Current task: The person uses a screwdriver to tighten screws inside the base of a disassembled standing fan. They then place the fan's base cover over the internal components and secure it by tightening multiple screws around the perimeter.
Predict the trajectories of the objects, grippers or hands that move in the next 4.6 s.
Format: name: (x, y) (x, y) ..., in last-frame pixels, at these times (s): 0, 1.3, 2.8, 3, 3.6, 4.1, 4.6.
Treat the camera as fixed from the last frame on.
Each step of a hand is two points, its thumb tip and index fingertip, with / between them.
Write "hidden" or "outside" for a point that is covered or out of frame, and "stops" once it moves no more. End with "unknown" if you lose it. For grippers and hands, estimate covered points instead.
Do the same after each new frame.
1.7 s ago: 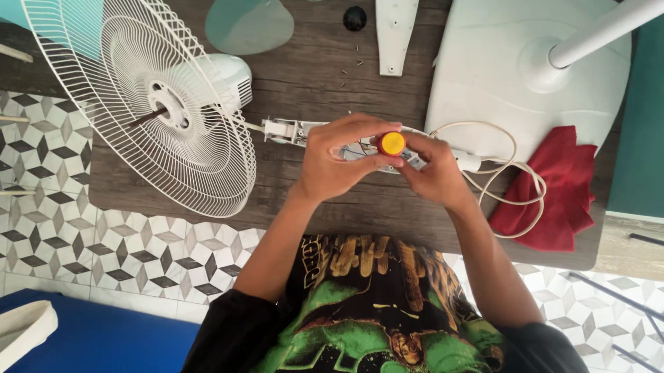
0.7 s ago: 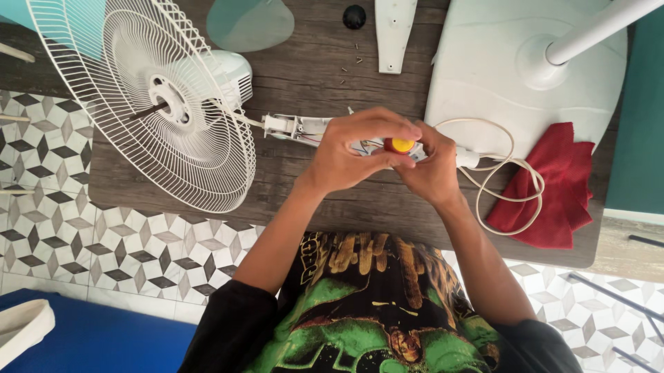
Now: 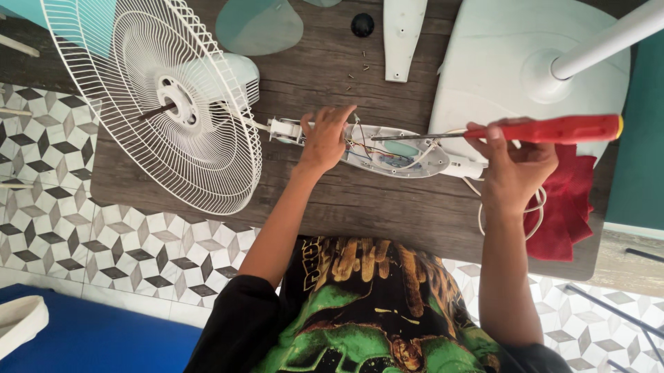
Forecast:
red screwdriver with yellow cap: (498, 132) (449, 206) (417, 244) stops
white oblong plastic cover: (403, 29) (403, 29) (403, 29) (403, 18) (429, 30) (446, 140) (397, 190)
left hand: (344, 129)/(353, 106) (387, 185)/(386, 138) (397, 103)/(388, 75) (397, 101)/(391, 79) (427, 104)/(409, 73) (395, 170)/(403, 155) (341, 163)/(354, 169)
right hand: (491, 128)/(504, 125) (459, 203)/(459, 201) (411, 95)/(421, 79) (404, 88)/(419, 73) (401, 132)/(411, 110) (481, 147)/(518, 122) (464, 198)/(466, 184)

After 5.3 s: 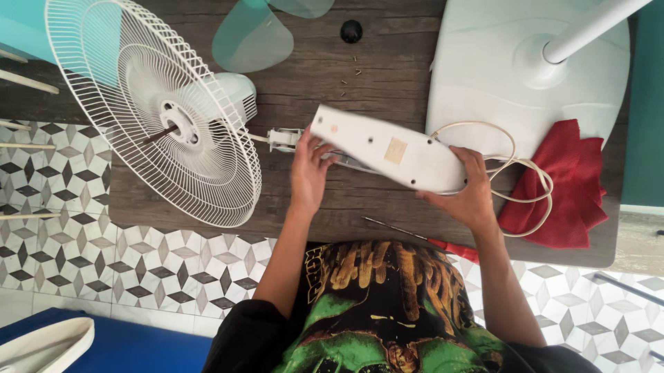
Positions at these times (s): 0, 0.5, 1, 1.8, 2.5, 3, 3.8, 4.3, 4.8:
white oblong plastic cover: (389, 149) (367, 146) (378, 150) (362, 150) (354, 149) (351, 160) (355, 163) (358, 164) (361, 167)
left hand: (303, 141)/(317, 123) (302, 128)/(349, 106) (308, 159)/(276, 153) (311, 151)/(279, 158) (397, 190)/(418, 129) (395, 183)/(420, 135) (369, 189)/(367, 129) (352, 181)/(343, 135) (352, 183)/(345, 133)
right hand: (419, 195)/(453, 147) (393, 197)/(427, 147) (409, 187)/(427, 133) (412, 184)/(422, 125) (440, 178)/(452, 147) (446, 175)/(454, 152) (415, 172)/(430, 153) (395, 152)/(415, 121) (361, 132)/(379, 139)

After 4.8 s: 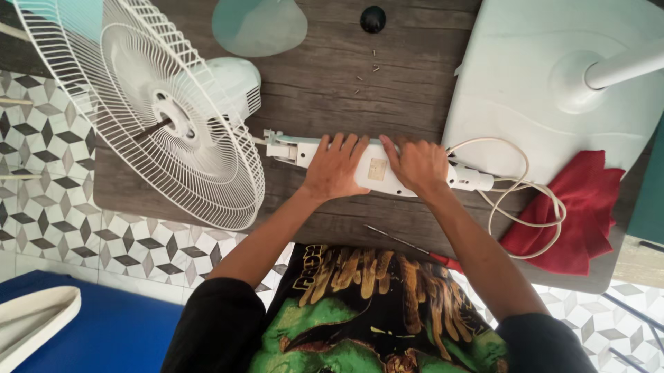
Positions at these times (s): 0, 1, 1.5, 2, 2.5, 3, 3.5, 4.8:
red screwdriver with yellow cap: (427, 253) (427, 253) (427, 253) (427, 253) (427, 253) (427, 253) (427, 253) (479, 219)
small metal screw: (360, 78) (356, 89) (425, 141) (438, 155) (450, 182) (435, 179) (436, 175) (431, 158)
left hand: (365, 189)/(364, 138) (374, 200)/(359, 141) (375, 166)/(367, 134) (426, 193)/(432, 153) (421, 195)/(436, 152) (432, 185)/(437, 177) (432, 180)/(437, 177) (430, 162)/(436, 156)
right hand: (383, 140)/(399, 148) (353, 87)/(354, 84) (424, 144)/(428, 137) (439, 159)/(446, 155) (453, 189)/(459, 181) (440, 183)/(446, 184) (414, 221)/(419, 222) (469, 212)/(464, 194)

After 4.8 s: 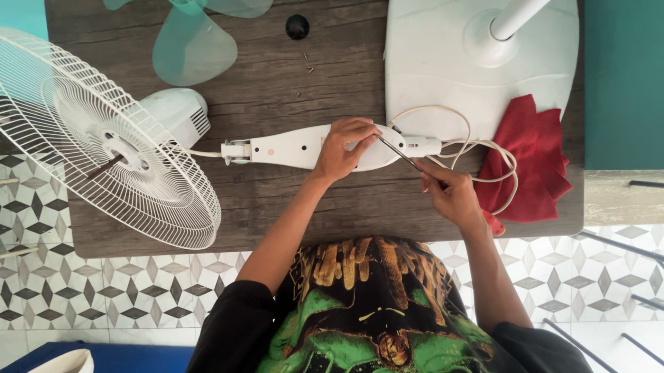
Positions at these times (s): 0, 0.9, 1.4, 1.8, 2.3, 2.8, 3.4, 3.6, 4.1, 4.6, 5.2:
red screwdriver with yellow cap: (436, 180) (445, 182) (430, 178) (388, 171) (391, 164) (395, 153) (505, 129) (538, 146) (510, 164) (481, 167) (465, 165)
small metal screw: (378, 136) (377, 144) (369, 135) (344, 87) (343, 85) (328, 85) (407, 90) (419, 136) (406, 153) (403, 153) (400, 152)
left hand: (376, 139)/(380, 133) (377, 146)/(381, 142) (382, 159)/(378, 125) (374, 158)/(386, 136) (375, 143)/(386, 126) (372, 132)/(376, 112) (395, 176)/(387, 137) (387, 181)/(387, 124) (382, 175)/(388, 128) stops
right hand: (426, 177)/(417, 162) (441, 181)/(420, 161) (418, 174)/(405, 159) (376, 148)/(387, 139) (415, 168)/(399, 153) (407, 193)/(420, 149) (554, 138)/(522, 136) (578, 146)/(556, 145) (500, 152)/(501, 155) (459, 162)/(468, 160) (440, 163)/(455, 158)

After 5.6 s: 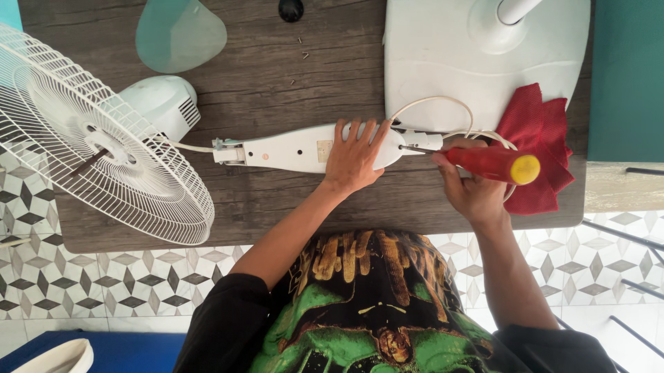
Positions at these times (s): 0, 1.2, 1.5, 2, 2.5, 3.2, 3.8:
red screwdriver with yellow cap: (459, 157) (436, 154) (435, 151) (446, 143) (434, 143) (429, 161) (448, 159)
right hand: (433, 156)/(444, 153) (433, 165)/(416, 148) (420, 155)/(421, 148) (424, 159)/(434, 140) (402, 144)/(419, 148) (404, 171)/(415, 168) (432, 174)/(446, 176)

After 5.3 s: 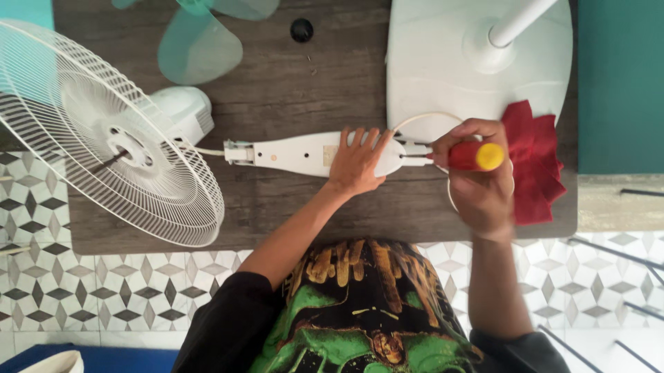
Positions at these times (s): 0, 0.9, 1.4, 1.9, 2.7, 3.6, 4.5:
red screwdriver with yellow cap: (454, 156) (433, 188) (438, 148) (453, 180) (460, 151) (447, 155) (458, 156)
right hand: (446, 175)/(461, 140) (424, 217)/(427, 208) (442, 170)/(473, 134) (455, 226)/(463, 209) (447, 149)/(492, 128) (440, 166)/(456, 160) (484, 124)/(477, 142)

